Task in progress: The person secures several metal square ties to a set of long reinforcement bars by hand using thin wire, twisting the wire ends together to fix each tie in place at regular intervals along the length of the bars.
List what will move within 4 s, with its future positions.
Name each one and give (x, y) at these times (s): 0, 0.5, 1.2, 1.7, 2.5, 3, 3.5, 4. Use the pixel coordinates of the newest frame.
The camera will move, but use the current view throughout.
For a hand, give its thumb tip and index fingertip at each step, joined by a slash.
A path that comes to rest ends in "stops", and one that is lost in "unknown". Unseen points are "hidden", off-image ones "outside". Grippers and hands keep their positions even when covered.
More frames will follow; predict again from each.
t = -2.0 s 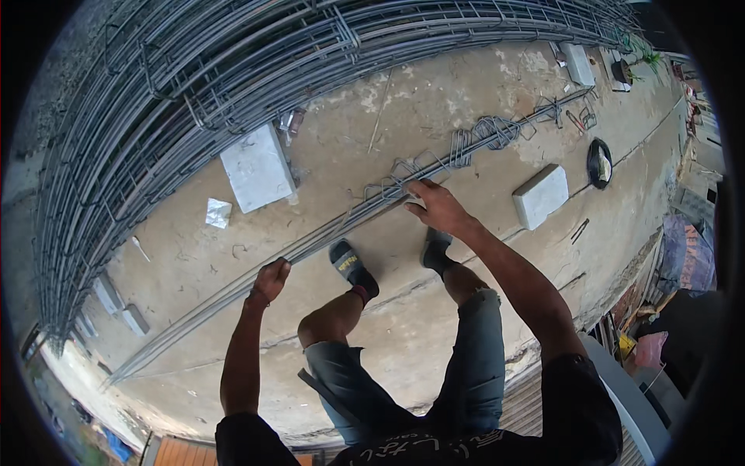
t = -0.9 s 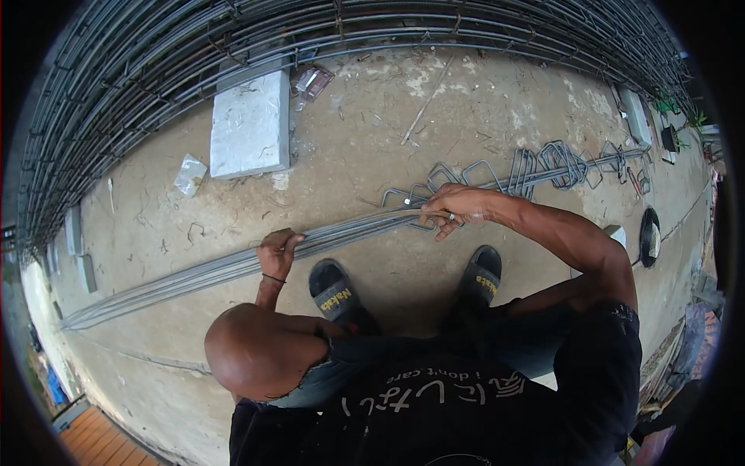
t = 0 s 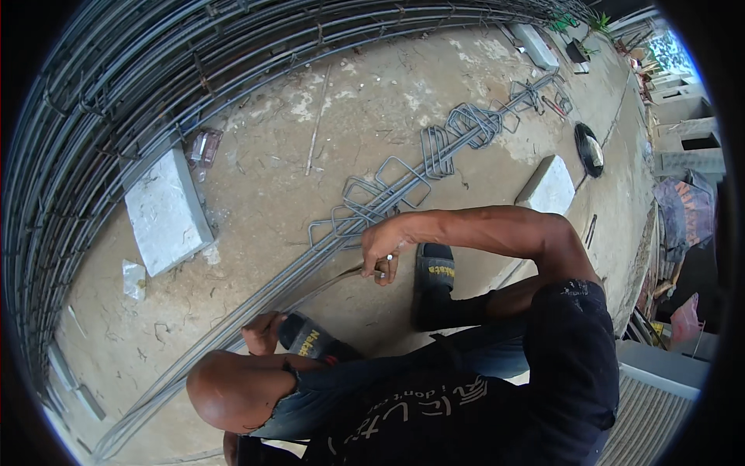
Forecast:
long steel rebar with hooked end: (274, 320) (288, 282) (286, 275) (288, 278) (285, 275) (285, 269) (286, 262) (282, 262)
square metal tie: (324, 235) (324, 235) (324, 235) (324, 235) (324, 235) (363, 248) (370, 243) (362, 247)
square metal tie: (349, 224) (349, 224) (349, 224) (349, 224) (357, 233) (376, 226) (380, 219) (372, 222)
square metal tie: (364, 199) (368, 198) (375, 204) (389, 182) stops
square metal tie: (370, 202) (375, 201) (381, 206) (395, 180) stops
left hand: (284, 315)/(277, 313) (300, 277)/(294, 288) (296, 267)/(291, 281) (298, 271)/(293, 287) (299, 267)/(294, 283) (301, 264)/(293, 272) (299, 254)/(291, 258) (297, 254)/(290, 256)
right hand: (363, 272)/(373, 276) (378, 235)/(382, 229) (396, 231)/(388, 211) (411, 206)/(409, 188) (377, 246)/(379, 238) (388, 213)/(389, 225) (390, 220)/(388, 218) (384, 232)/(391, 227)

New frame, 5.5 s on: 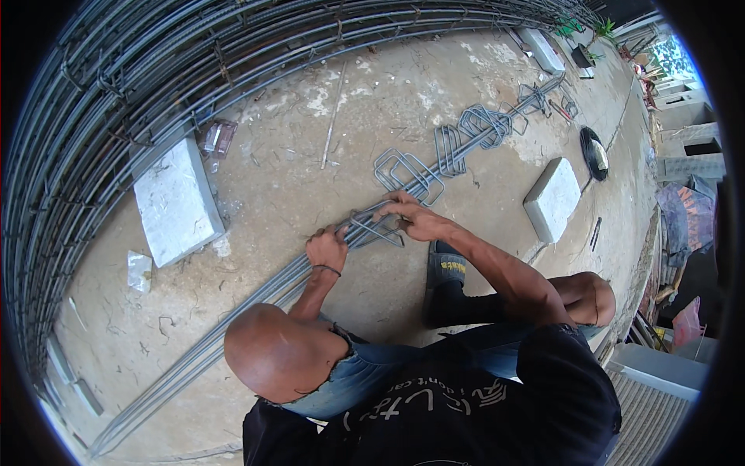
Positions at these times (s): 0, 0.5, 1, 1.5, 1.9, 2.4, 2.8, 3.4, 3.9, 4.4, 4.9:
long steel rebar with hooked end: (326, 239) (336, 233) (323, 246) (356, 218) (352, 217) (349, 227) (348, 224) (348, 227) (353, 235) (351, 228) (353, 227)
square metal tie: (370, 227) (372, 217) (401, 211) stops
square metal tie: (378, 227) (384, 214) (379, 211) hidden hidden hidden hidden hidden hidden hidden hidden
square metal tie: (398, 177) (398, 177) (398, 177) (398, 177) (398, 177) (408, 183) (409, 187) (411, 186) (413, 187) (414, 184) (426, 185)
square metal tie: (419, 179) (419, 179) (419, 179) (419, 179) (419, 179) (418, 184) (420, 187) (426, 184) (431, 183) (437, 173) (449, 169)
left hand: (343, 226)/(334, 232) (359, 223)/(342, 211) (304, 213)/(301, 194) (387, 212)/(379, 209) (383, 217)/(372, 213) (387, 218)/(373, 225) (377, 204)/(367, 205) (375, 214)/(367, 214) (379, 221)/(372, 220) (375, 216)/(370, 214) (373, 215)/(368, 211)
right hand: (400, 220)/(383, 199) (404, 216)/(395, 200) (402, 193)/(389, 188) (396, 212)/(387, 202) (421, 166)/(423, 152) (410, 194)/(407, 180) (407, 198)/(404, 192) (408, 199)/(403, 193) (408, 201)/(402, 199) (401, 199)/(401, 196) (413, 206)/(407, 208)

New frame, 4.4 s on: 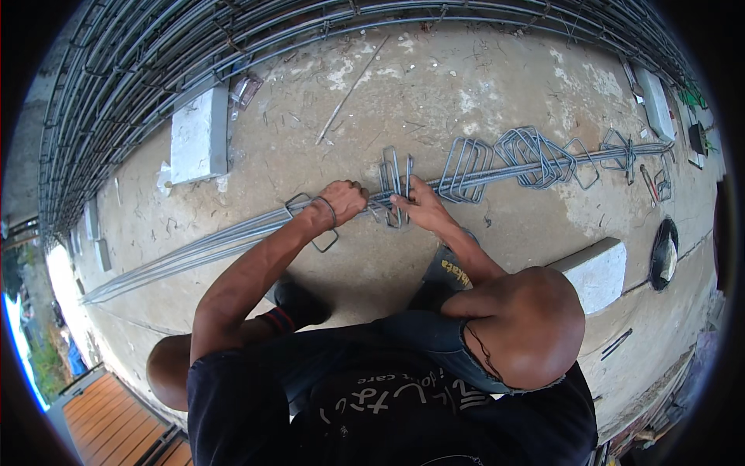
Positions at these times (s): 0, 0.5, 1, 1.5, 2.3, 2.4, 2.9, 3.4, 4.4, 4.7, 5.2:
long steel rebar with hooked end: (331, 206) (331, 206) (329, 203) (333, 201) (323, 205) (318, 209) (329, 219) (330, 213) (329, 210) (333, 211) (349, 210)
square metal tie: (384, 191) (387, 198) (378, 197) (378, 197) (386, 194) (380, 198) (382, 198) (383, 199) (367, 196) (368, 196) (358, 204)
square metal tie: (395, 186) (401, 189) (396, 195) (391, 195) (394, 192) (392, 193) (394, 195) (392, 194) (377, 202) (375, 202) (370, 204)
left hand: (357, 204)/(355, 200) (354, 203)/(353, 197) (350, 197)/(352, 191) (361, 197)/(369, 186) (369, 202)/(381, 188) (367, 195)/(373, 182) (366, 216)/(373, 201) (369, 213)/(374, 206) (369, 216)/(367, 206) (366, 199)/(357, 197) (407, 210)/(408, 194)
right hand: (393, 198)/(399, 194) (401, 211)/(397, 210) (403, 207)/(400, 196) (416, 207)/(420, 204) (387, 201)/(402, 177) (385, 206)/(398, 183) (391, 209)/(401, 199) (389, 211)/(394, 203) (381, 217)/(380, 212) (382, 219)/(384, 218) (425, 210)/(427, 205)

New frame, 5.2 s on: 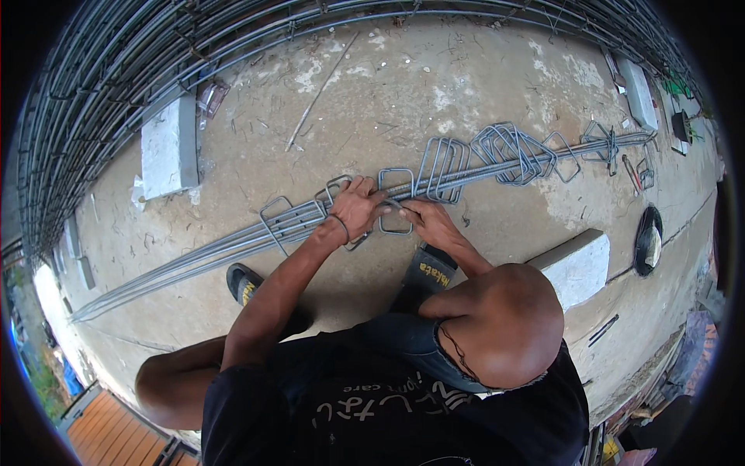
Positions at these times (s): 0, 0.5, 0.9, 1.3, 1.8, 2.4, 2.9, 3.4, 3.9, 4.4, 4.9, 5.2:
square metal tie: (396, 199) (391, 203) (394, 207) (380, 208) (370, 212) (358, 206) stops
bunch of square metal ties: (442, 170) (442, 170) (442, 170) (442, 170) (442, 170) (437, 170) (451, 188) (419, 204) (404, 204) (394, 203) (386, 203) (363, 207)
left hand: (381, 213)/(381, 196) (383, 206)/(375, 197) (382, 205)/(375, 196) (385, 205)/(370, 189) (388, 220)/(392, 186) (380, 209)/(382, 202) (377, 203)/(379, 194) (377, 203)/(376, 197) (372, 201)/(371, 195) (371, 206)/(375, 199) (374, 209)/(375, 188) (339, 195)/(338, 176)
right hand: (399, 212)/(401, 206) (404, 227)/(410, 231) (406, 233)/(409, 233) (411, 214)/(415, 207) (407, 211)/(401, 203) (413, 197)/(435, 182) (449, 216)/(459, 201) (415, 237)/(421, 223) (383, 242)/(390, 215) (400, 221)/(406, 205) (389, 217)/(393, 209) (415, 211)/(421, 205)

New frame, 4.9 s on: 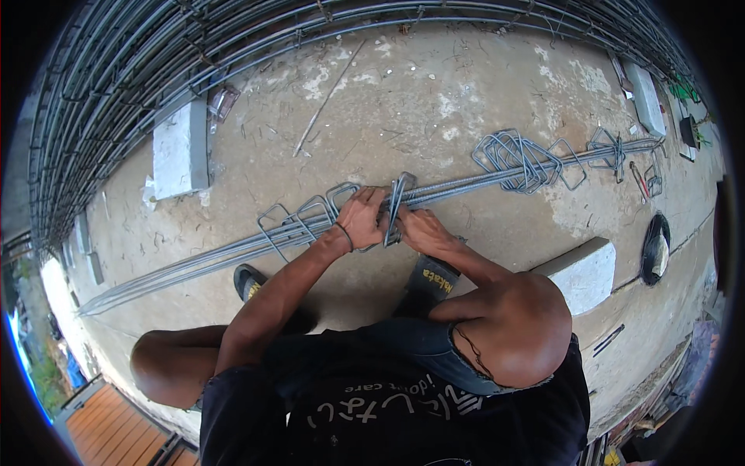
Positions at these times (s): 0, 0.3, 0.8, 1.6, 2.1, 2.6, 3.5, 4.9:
long steel rebar with hooked end: (326, 224) (325, 230) (396, 210) (414, 200) (428, 204) (423, 194) (429, 191) (435, 204)
bunch of square metal ties: (397, 209) (371, 212) (382, 209) (401, 203) stops
square metal tie: hidden hidden (498, 156) (498, 156) (498, 156) (498, 156) (498, 156) (489, 173)
square metal tie: hidden hidden (513, 156) (513, 156) (513, 156) (510, 158) (521, 159) (510, 173)
tangled bunch of square metal ties: (516, 161) (516, 161) (516, 161) (516, 161) (527, 163) (519, 166) (523, 164) (533, 169)
left hand: (385, 215)/(387, 193) (351, 199)/(351, 180) (456, 201)/(457, 175) (472, 193)/(475, 189) (491, 195)/(485, 192) (478, 192)/(468, 191) (482, 187)/(468, 182) (494, 206)/(482, 202)
right hand: (400, 222)/(405, 215) (426, 218)/(432, 213) (520, 196)/(526, 194) (500, 202)/(506, 197) (534, 188)/(545, 179) (515, 189)/(527, 168) (516, 180)/(525, 170) (503, 186)/(502, 167)

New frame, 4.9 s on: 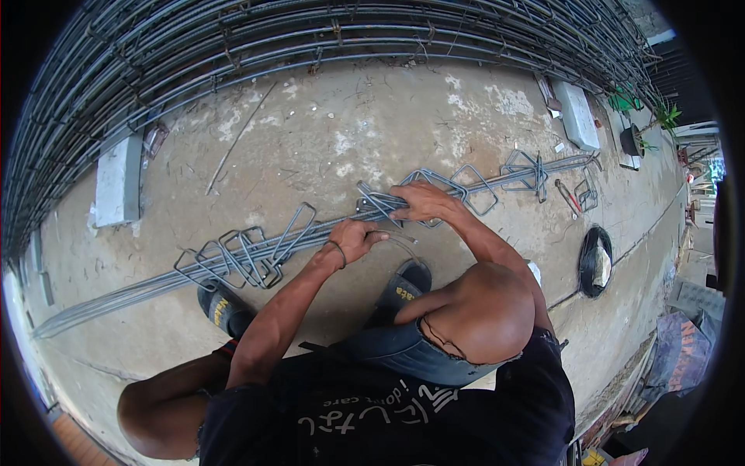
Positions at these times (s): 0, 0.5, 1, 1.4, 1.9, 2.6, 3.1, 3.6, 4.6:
square metal tie: (380, 205) (374, 208) (374, 208) (412, 213) (406, 222) (373, 225) (365, 221) stops
square metal tie: (393, 203) (416, 203) (418, 201) (418, 201) (418, 201) (418, 201) (397, 223) (397, 231) (379, 231)
left hand: (385, 237)/(375, 235) (384, 244)/(376, 240) (381, 245)/(373, 233) (372, 219)/(362, 212) (367, 220)/(361, 209) (359, 210)/(354, 187) (352, 208)/(348, 181) (364, 213)/(364, 207) (374, 188)/(366, 193)
right hand: (394, 217)/(396, 198) (422, 200)/(437, 208) (403, 241)/(402, 228) (432, 229)/(439, 224) (412, 250)/(417, 242) (377, 247)/(381, 234) (422, 235)/(424, 223) (408, 242)/(409, 243) (379, 271)/(384, 264)

